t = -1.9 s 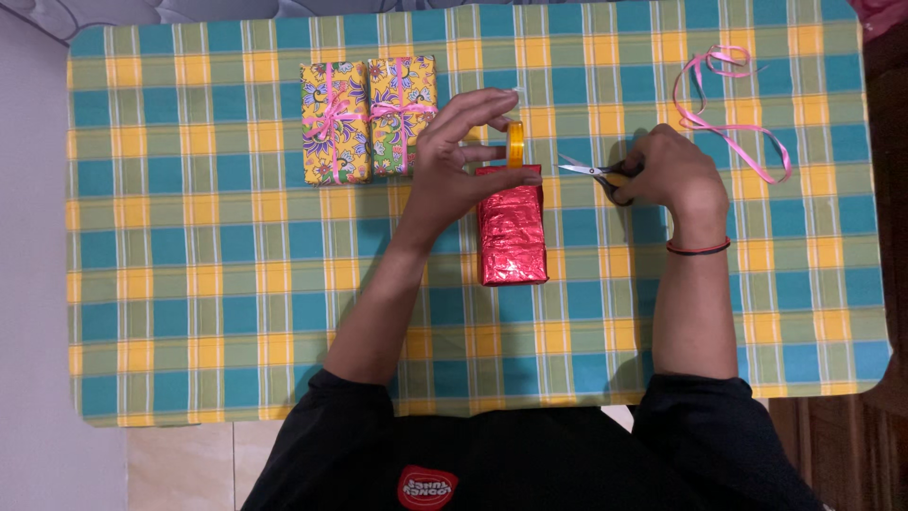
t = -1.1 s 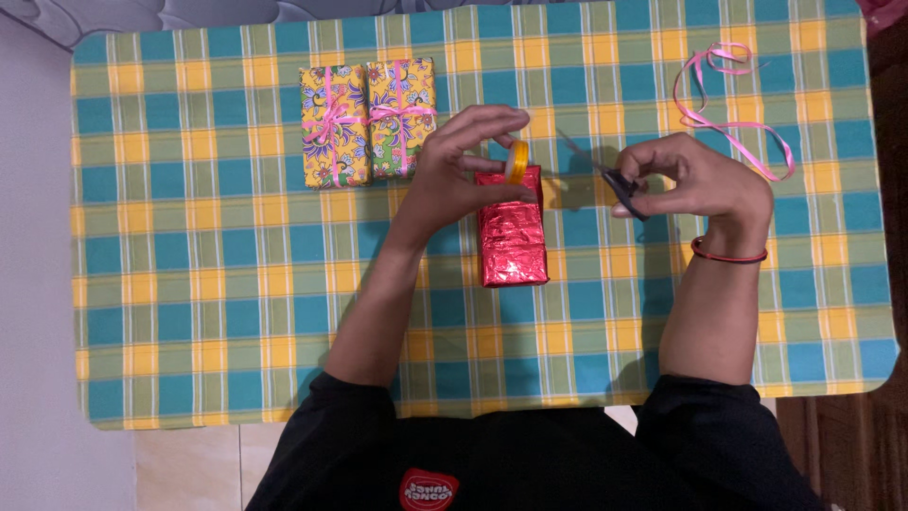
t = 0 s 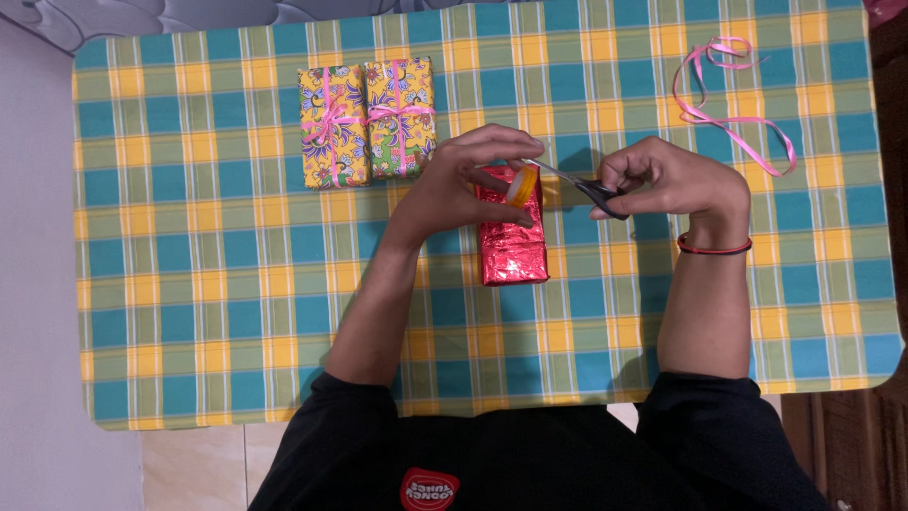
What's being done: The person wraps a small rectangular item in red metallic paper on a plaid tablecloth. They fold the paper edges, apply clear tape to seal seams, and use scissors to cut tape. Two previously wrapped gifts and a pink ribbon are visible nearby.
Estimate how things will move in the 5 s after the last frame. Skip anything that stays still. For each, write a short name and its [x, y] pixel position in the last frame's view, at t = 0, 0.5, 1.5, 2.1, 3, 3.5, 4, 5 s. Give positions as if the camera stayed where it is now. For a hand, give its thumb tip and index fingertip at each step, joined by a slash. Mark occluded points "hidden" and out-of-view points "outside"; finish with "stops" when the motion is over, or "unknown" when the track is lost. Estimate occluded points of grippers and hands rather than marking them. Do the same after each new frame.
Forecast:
red foil-wrapped box: [512, 226] [512, 226] [512, 226] [512, 226] [512, 226] [512, 229] [522, 159] [542, 197]
yellow tape roll: [522, 186] [522, 186] [521, 159] [531, 159] hidden hidden hidden [577, 166]
black-handled scissors: [579, 183] [579, 188] [622, 143] [623, 150] [623, 150] [623, 150] [623, 150] hidden
left hand: [524, 221]/[544, 150] [525, 222]/[546, 149] [538, 189]/[539, 123] [548, 192]/[545, 110] [496, 138]/[485, 89] [489, 140]/[475, 86] [520, 165]/[488, 76] [538, 206]/[542, 153]
right hand: [603, 212]/[616, 208] [602, 218]/[608, 212] [634, 171]/[651, 153] [543, 180]/[532, 143] [513, 203]/[522, 147] [503, 213]/[510, 171] [508, 161]/[553, 131] [551, 159]/[555, 132]

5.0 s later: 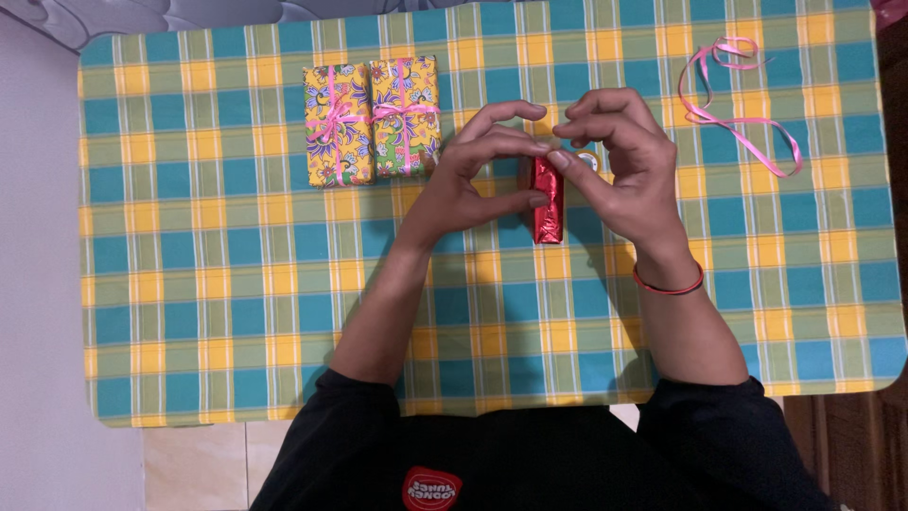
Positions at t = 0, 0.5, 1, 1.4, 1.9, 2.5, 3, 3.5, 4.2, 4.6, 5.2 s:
left hand: [542, 206]/[547, 153] [541, 207]/[545, 160] [540, 205]/[530, 137] [542, 207]/[542, 143] [544, 208]/[539, 149] [543, 208]/[543, 150] [544, 209]/[537, 150] [540, 208]/[546, 158] [545, 212]/[539, 154] stops
right hand: [555, 158]/[560, 131] [570, 141]/[571, 133] [559, 163]/[560, 151] [554, 167]/[557, 150] [557, 158]/[563, 145] [554, 168]/[556, 155] [552, 174]/[564, 144] [552, 181]/[562, 153] [554, 167]/[561, 156] [554, 170]/[558, 157] [559, 184]/[554, 165]

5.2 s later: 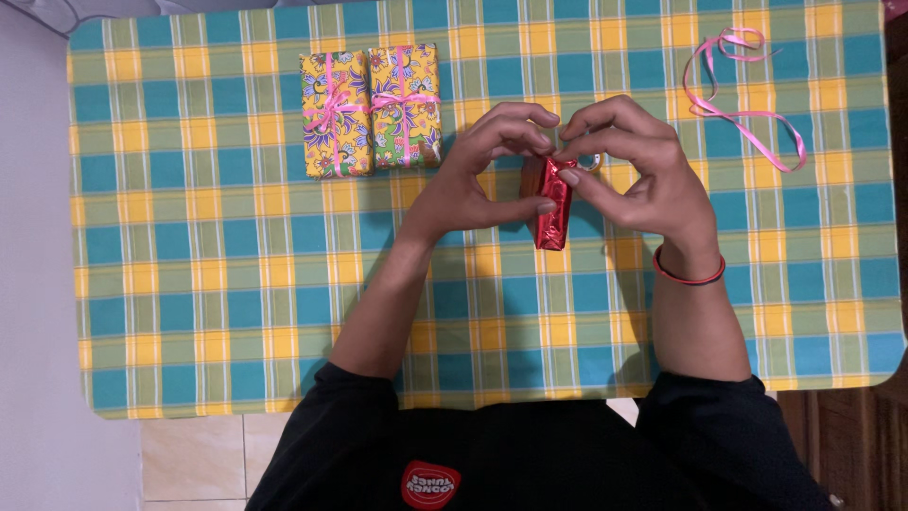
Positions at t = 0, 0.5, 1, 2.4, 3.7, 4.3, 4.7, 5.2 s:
red foil-wrapped box: [550, 202] [550, 201] [551, 201] [528, 181] [577, 163] [580, 170] [582, 170] [565, 192]
left hand: [551, 208]/[547, 147] [550, 207]/[546, 147] [549, 208]/[546, 149] [511, 174]/[532, 138] [528, 187]/[542, 128] [531, 185]/[544, 132] [539, 190]/[544, 131] [531, 178]/[531, 108]
right hand: [567, 178]/[563, 157] [569, 194]/[564, 154] [569, 201]/[569, 172] [552, 213]/[546, 122] [544, 180]/[563, 124] [656, 119]/[664, 103] [609, 153]/[613, 141] [590, 153]/[601, 140]

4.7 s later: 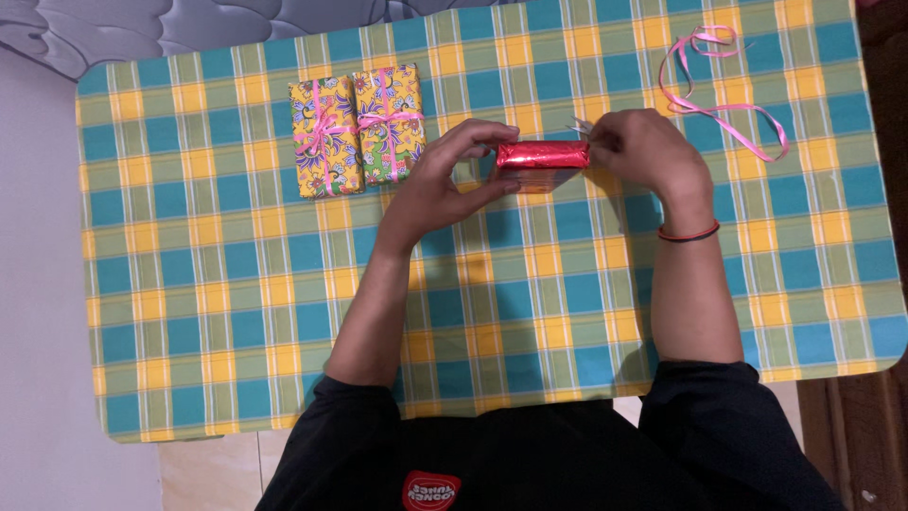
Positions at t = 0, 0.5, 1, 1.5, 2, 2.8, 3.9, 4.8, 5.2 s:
red foil-wrapped box: [541, 163] [528, 185] [510, 202] stops
yellow tape roll: hidden hidden [574, 121] [562, 124] [537, 148] [536, 159] [535, 157] [533, 149] [534, 157]
left hand: [517, 189]/[516, 133] [508, 179]/[503, 112] [494, 171]/[487, 129] [507, 175]/[497, 119] [519, 163]/[522, 135] [524, 173]/[534, 145] [527, 174]/[535, 144] [526, 185]/[526, 134] [521, 171]/[529, 147]
right hand: [591, 152]/[594, 140] [573, 153]/[582, 140] [581, 119]/[584, 96] [566, 134]/[581, 115] [549, 167]/[551, 139] [547, 160]/[542, 151] [550, 166]/[535, 148] [556, 162]/[541, 142] [554, 168]/[536, 149]

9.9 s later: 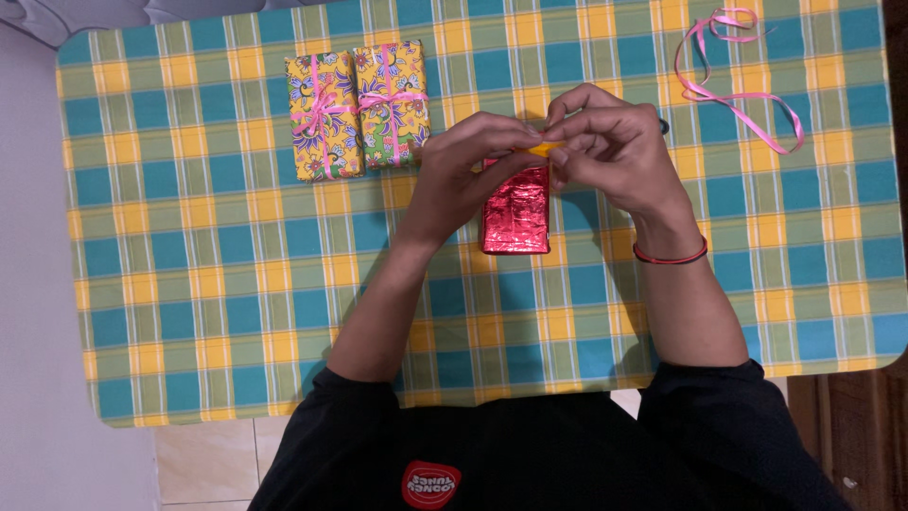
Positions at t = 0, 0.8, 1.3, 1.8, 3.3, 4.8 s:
yellow tape roll: [545, 148] [544, 151] [544, 152] [546, 150] [525, 130] [515, 131]
left hand: [533, 161]/[535, 138] [533, 165]/[537, 140] [536, 167]/[538, 142] [532, 162]/[537, 139] [533, 157]/[528, 129] [528, 152]/[522, 123]
right hand: [555, 155]/[546, 139] [560, 145]/[547, 138] [561, 145]/[549, 141] [574, 153]/[547, 139] [553, 135]/[550, 125] [540, 135]/[536, 120]

